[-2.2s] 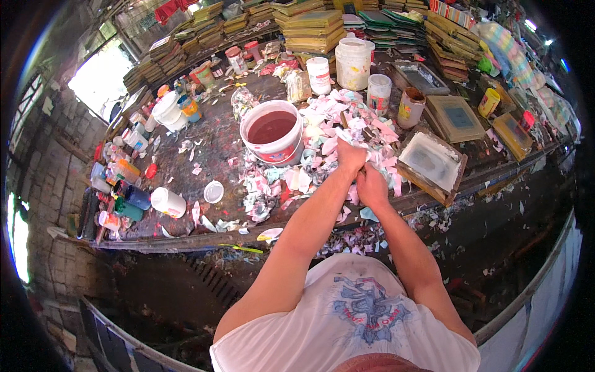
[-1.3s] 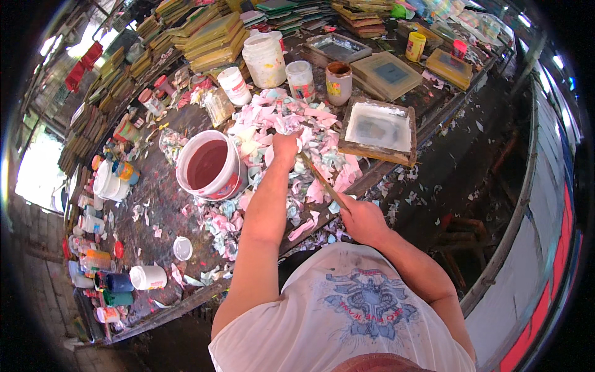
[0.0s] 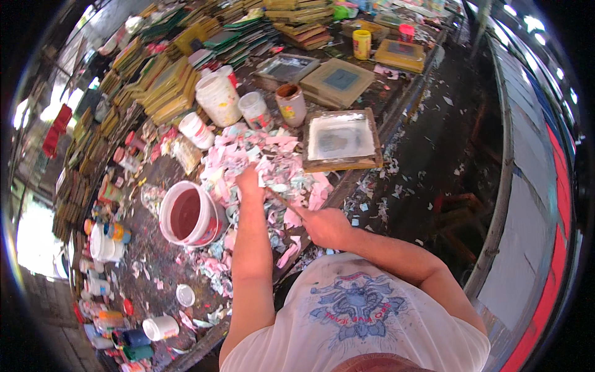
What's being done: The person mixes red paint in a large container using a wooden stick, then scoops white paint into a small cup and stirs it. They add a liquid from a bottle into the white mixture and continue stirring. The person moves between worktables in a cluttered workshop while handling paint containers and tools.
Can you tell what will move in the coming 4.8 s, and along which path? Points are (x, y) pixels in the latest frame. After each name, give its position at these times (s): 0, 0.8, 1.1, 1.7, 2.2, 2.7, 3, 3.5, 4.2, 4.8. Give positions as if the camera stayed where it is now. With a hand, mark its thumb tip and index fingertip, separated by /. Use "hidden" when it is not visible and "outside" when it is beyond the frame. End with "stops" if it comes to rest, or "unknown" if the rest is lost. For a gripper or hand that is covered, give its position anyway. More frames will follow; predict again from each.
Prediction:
long wooden stirring stick: (282, 200) (335, 204) (336, 198) (363, 171) (418, 135) (434, 127) (436, 124) (427, 100) (409, 95) (343, 108)
small white cloth scrap: (256, 173) (249, 159) (251, 158) hidden hidden hidden hidden hidden hidden hidden
white paint tub with red label: (196, 131) (196, 131) (196, 131) (196, 131) (196, 131) (195, 133) (195, 134) (198, 120) (249, 221) (226, 246)
round white tub lid: (190, 123) (190, 123) (190, 123) (190, 123) (190, 123) (189, 127) (189, 127) (194, 112) (246, 215) (217, 248)
left hand: (255, 161)/(257, 161) (253, 163)/(243, 162) (267, 185)/(257, 167) (258, 176)/(247, 172) (220, 140)/(191, 150) (204, 130)/(178, 143) (209, 127)/(183, 138) (216, 115)/(193, 114) (267, 219)/(229, 216) (246, 244)/(208, 245)
right hand: (308, 226)/(298, 207) (375, 227)/(362, 216) (381, 227)/(370, 216) (406, 209)/(398, 198) (433, 183)/(429, 175) (447, 173)/(445, 168) (447, 170)/(446, 165) (446, 148)/(442, 142) (435, 143)/(428, 135) (387, 170)/(379, 159)

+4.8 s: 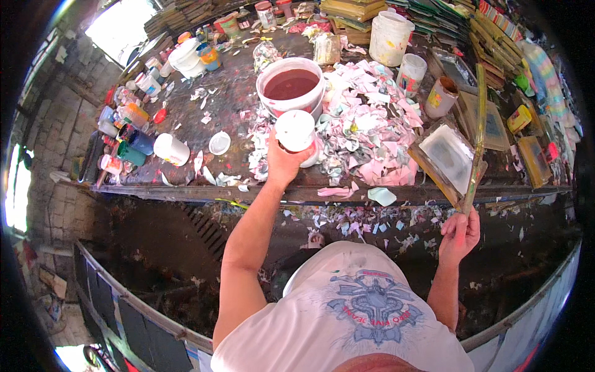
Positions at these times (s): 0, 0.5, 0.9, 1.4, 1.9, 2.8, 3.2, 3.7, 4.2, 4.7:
long wooden stirring stick: (480, 141) (452, 160) (468, 175) (407, 150) (368, 171) (300, 152) (279, 161) (291, 156) (304, 149) (303, 155)
white paint tub with red label: (297, 138) (302, 142) (302, 142) (302, 142) (305, 152) (309, 170) (311, 169) stops
round white tub lid: (295, 129) (298, 127) (268, 111) (252, 147) (248, 150) stops
left hand: (314, 151)/(284, 123) (306, 142)/(308, 116) (275, 122)/(270, 93) (272, 160)/(258, 132) (319, 168)/(299, 137) (322, 185)/(310, 150) stops
right hand: (462, 216)/(465, 203) (425, 229)/(430, 217) (432, 241)/(440, 230) (424, 222)/(426, 216) (429, 216)/(432, 204) (325, 139)/(308, 142) (292, 161)/(281, 159) (310, 148)/(287, 153) (306, 144)/(292, 146) (320, 153)/(298, 153)

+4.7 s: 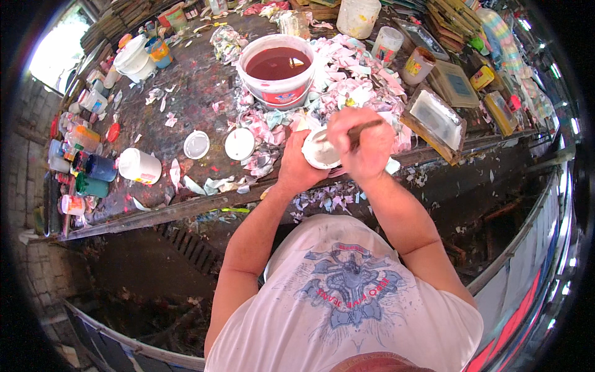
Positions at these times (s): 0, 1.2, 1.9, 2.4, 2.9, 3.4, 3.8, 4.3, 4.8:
long wooden stirring stick: (351, 136) (340, 149) (343, 152) (369, 135) (402, 138) (378, 170) (431, 162) (386, 136) (406, 140)
right hand: (380, 132)/(338, 135) (364, 131)/(330, 142) (376, 139)/(339, 148) (404, 106)/(390, 118) (486, 134)/(452, 121) (466, 197)/(384, 189) (543, 203)/(502, 194) (454, 108)/(437, 94) (484, 118)/(467, 99)

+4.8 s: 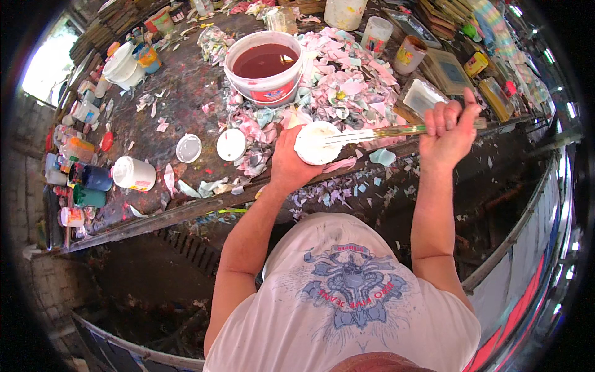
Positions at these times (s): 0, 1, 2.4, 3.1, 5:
long wooden stirring stick: (400, 131) (381, 175) (491, 127) (506, 144) (503, 122)
white paint tub with red label: (318, 145) (318, 144) (352, 56) (306, 9) (316, 12)
left hand: (323, 159)/(307, 127) (327, 161)/(305, 126) (356, 76)/(330, 49) (315, 18)/(293, 8) (158, 162)/(134, 171)
right hand: (480, 105)/(461, 85) (481, 243)/(421, 230) (563, 214)/(554, 198) (556, 184)/(547, 175) (570, 198)/(557, 186)

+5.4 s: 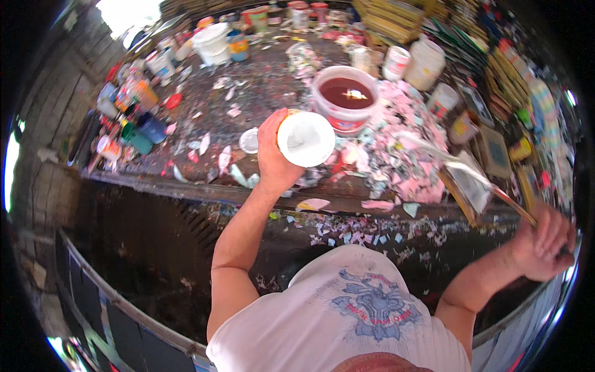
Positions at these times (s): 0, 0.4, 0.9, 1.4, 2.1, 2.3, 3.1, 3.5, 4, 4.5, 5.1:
long wooden stirring stick: (485, 184) (507, 243) (528, 292) (533, 305) (557, 250) (555, 247) (550, 240) (557, 234) (559, 244) (563, 243) (571, 239)
white jar with yellow label: (304, 139) (426, 200) (488, 256) (507, 278) (529, 249) (530, 247) (544, 240) (552, 230) (559, 228) (564, 233) (569, 232)
left hand: (311, 147)/(283, 112) (419, 210)/(418, 172) (476, 261)/(493, 235) (493, 282)/(515, 264) (518, 258)/(531, 236) (521, 255)/(532, 234) (536, 251)/(543, 233) (546, 238)/(552, 222) (554, 236)/(560, 221) (560, 240)/(563, 228) (566, 237)/(568, 229)

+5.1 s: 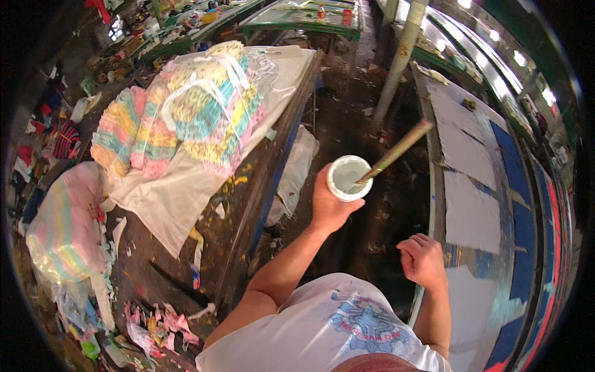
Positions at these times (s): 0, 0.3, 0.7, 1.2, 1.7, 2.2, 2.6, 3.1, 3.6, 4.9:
long wooden stirring stick: (392, 154) (402, 119) (382, 71) (350, 33) (312, 27) (279, 23) (241, 30) (208, 38) (173, 37) (138, 65)
white jar with yellow label: (350, 179) (369, 127) (362, 84) (345, 49) (319, 38) (297, 31) (261, 34) (227, 38) (189, 37) (149, 61)
left hand: (361, 202)/(340, 167) (376, 146)/(360, 117) (373, 96)/(356, 78) (356, 55)/(338, 47) (331, 39)/(314, 38) (306, 31)/(292, 31) (269, 32)/(256, 35) (234, 34)/(222, 39) (196, 33)/(185, 38) (156, 56)/(146, 64)
right hand: (405, 253)/(403, 249) (438, 177)/(435, 174) (414, 94)/(413, 91) (369, 42)/(371, 38) (339, 36)/(340, 33) (321, 28)/(322, 27) (291, 25)/(289, 25) (256, 29)/(255, 30) outside (163, 12)/(161, 14)

